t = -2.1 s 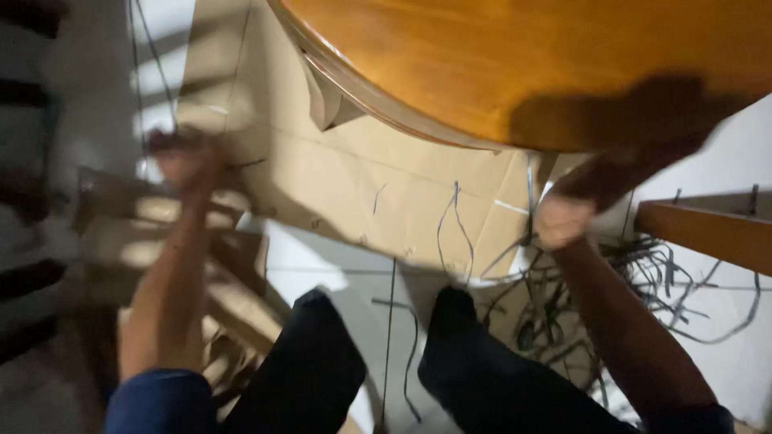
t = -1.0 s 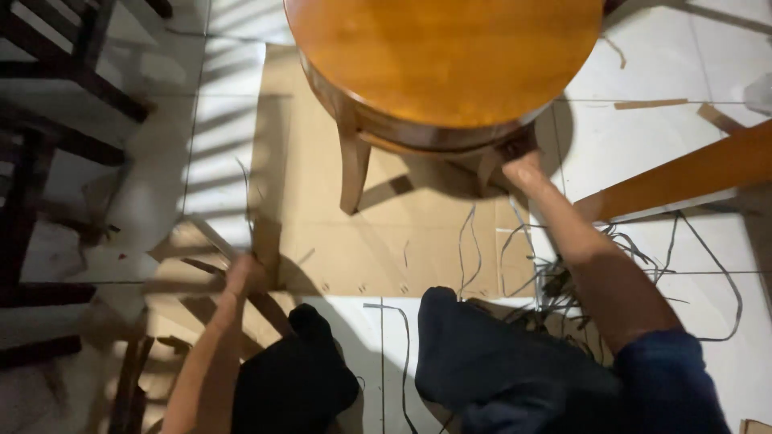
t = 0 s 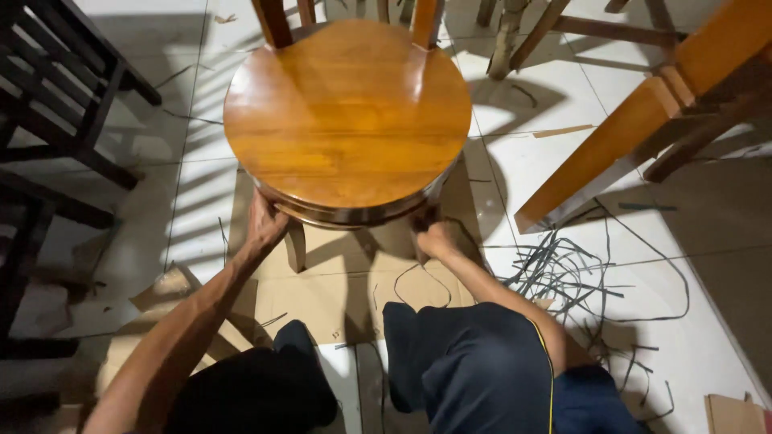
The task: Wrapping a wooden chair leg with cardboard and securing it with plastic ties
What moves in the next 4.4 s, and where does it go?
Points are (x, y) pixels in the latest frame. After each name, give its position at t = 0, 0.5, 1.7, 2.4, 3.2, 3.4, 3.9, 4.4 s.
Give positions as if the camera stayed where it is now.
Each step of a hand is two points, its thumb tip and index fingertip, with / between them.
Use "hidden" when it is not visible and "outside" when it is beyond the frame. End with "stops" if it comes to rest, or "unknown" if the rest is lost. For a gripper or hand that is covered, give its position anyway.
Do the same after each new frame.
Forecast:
long creased cardboard piece: hidden hidden (294, 309) (294, 309) (294, 309) (294, 309) (294, 309) (298, 290)
left hand: (290, 201)/(274, 184) (275, 263)/(270, 237) (368, 224)/(368, 173) (357, 203)/(373, 171) (335, 211)/(348, 177) (333, 209)/(347, 177) (259, 224)/(217, 180) (308, 308)/(289, 302)
right hand: (423, 236)/(431, 238) (452, 201)/(468, 186) (378, 195)/(367, 169) (387, 187)/(375, 166) (386, 189)/(376, 168) (386, 189)/(377, 167) (387, 199)/(377, 173) (364, 214)/(353, 170)

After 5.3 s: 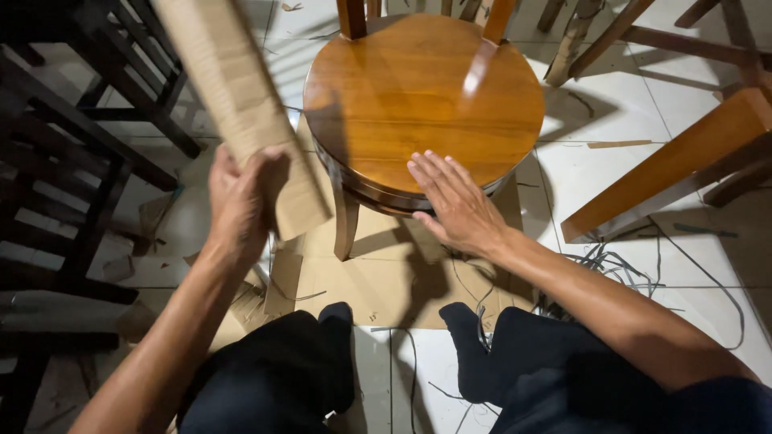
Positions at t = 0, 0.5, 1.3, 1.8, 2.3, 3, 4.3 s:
long creased cardboard piece: (241, 102) (401, 153) (417, 205) (397, 231) (392, 249) (346, 256) (127, 379)
left hand: (285, 147)/(259, 143) (409, 204)/(386, 186) (375, 202)/(380, 197) (371, 200)/(361, 188) (330, 187)/(337, 187) (321, 201)/(304, 189) (124, 322)/(109, 334)
right hand: (418, 211)/(409, 163) (452, 211)/(442, 148) (441, 211)/(420, 191) (433, 252)/(406, 234) (418, 265)/(395, 254) (380, 270)/(351, 261) (420, 219)/(407, 188)

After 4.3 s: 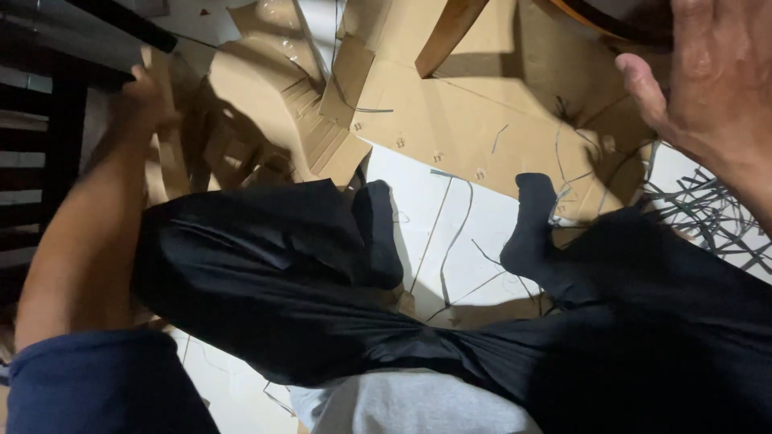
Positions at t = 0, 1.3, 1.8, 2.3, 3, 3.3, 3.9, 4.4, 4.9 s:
round wooden chair: (591, 18) (591, 18) (591, 18) (591, 18) (591, 18) (591, 18) (591, 18) outside outside
curled cardboard piece with blue patch: hidden (211, 161) (218, 164) (310, 142) (588, 75) (616, 110) (656, 73) (577, 65) (513, 34)
left hand: (150, 56)/(136, 65) (208, 149)/(190, 141) (211, 145)/(209, 132) unknown

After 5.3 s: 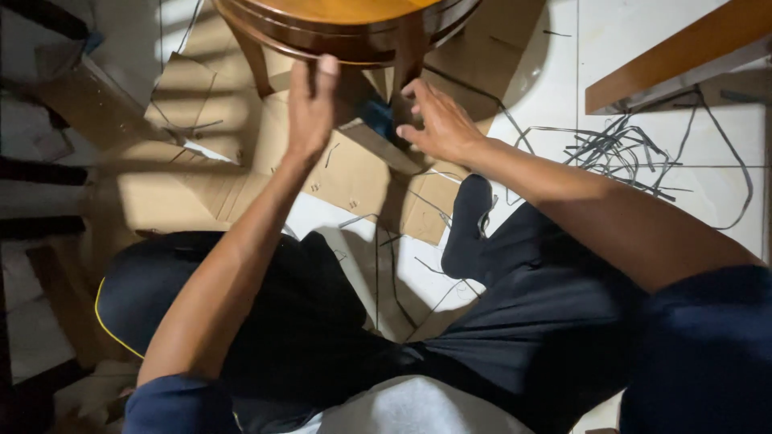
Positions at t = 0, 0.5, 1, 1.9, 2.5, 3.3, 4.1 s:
curled cardboard piece with blue patch: (368, 121) (366, 117) (413, 108) (411, 111) (396, 82) (386, 82) (384, 88)
left hand: (319, 64)/(304, 50) (335, 89)/(326, 62) (380, 112)/(375, 70) (416, 93)/(389, 98) (426, 73)/(404, 69) (419, 83)/(403, 74) (413, 89)/(396, 77)
right hand: (404, 132)/(406, 98) (387, 162)/(381, 145) (455, 87)/(454, 85) (431, 99)/(445, 94) (368, 131)/(380, 124) (387, 92)/(393, 90) (385, 88)/(378, 91)

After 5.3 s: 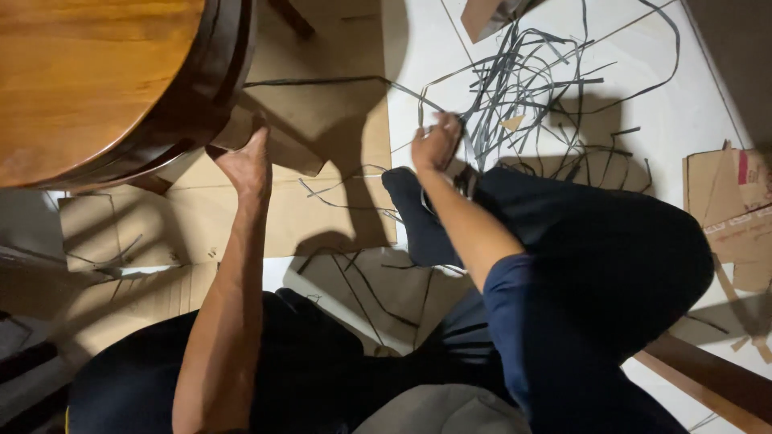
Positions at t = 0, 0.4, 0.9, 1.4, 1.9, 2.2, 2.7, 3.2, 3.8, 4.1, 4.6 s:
green-handled scissors: hidden (466, 185) (466, 185) (466, 185) (466, 185) (466, 185) (458, 172) (462, 169) (433, 181) (423, 177) (462, 229)
left hand: (271, 121)/(231, 113) (263, 122)/(230, 112) (247, 102)/(220, 101) (254, 100)/(223, 92) (266, 122)/(245, 104) (261, 101)/(242, 98) (253, 102)/(229, 96) (257, 104)/(238, 98) (256, 109)/(234, 101) (256, 111)/(247, 108) (253, 105)/(224, 99)
right hand: (421, 128)/(434, 114) (474, 116)/(484, 103) (517, 135)/(529, 131) (483, 176)/(511, 177) (469, 173)/(493, 165) (472, 173)/(493, 162) (466, 162)/(491, 159) (473, 171)/(489, 167) (456, 175)/(459, 176) (448, 169)/(443, 175) (473, 199)/(464, 198)

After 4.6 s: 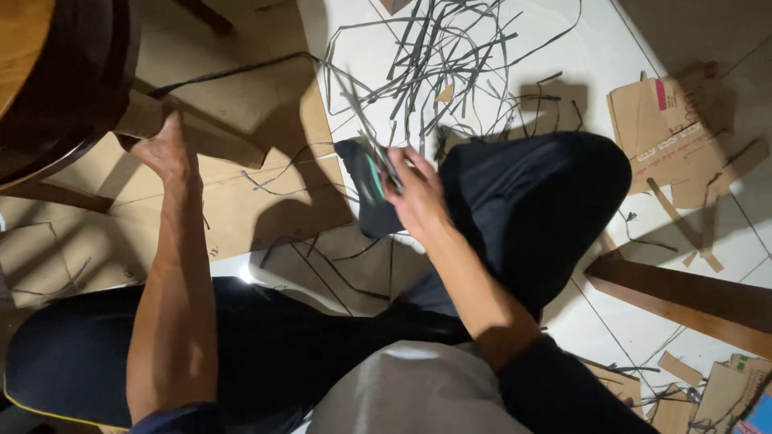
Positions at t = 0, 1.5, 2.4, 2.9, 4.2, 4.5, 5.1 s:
curled cardboard piece with blue patch: (199, 135) (213, 137) (222, 130) (221, 132) (193, 125) (196, 145) (190, 136)
black plastic tie: hidden hidden (438, 106) outside (162, 123) (171, 129) (141, 167)
left hand: (170, 104)/(137, 102) (191, 114)/(178, 116) (214, 106)/(176, 107) (207, 101)/(178, 102) (210, 106)/(190, 100) (195, 134)/(188, 121) (153, 131)/(162, 127)
right hand: (399, 153)/(392, 155) (410, 131)/(421, 125) (427, 118)/(429, 122) outside (151, 147)/(184, 97) (162, 140)/(208, 103) (178, 106)/(204, 110)

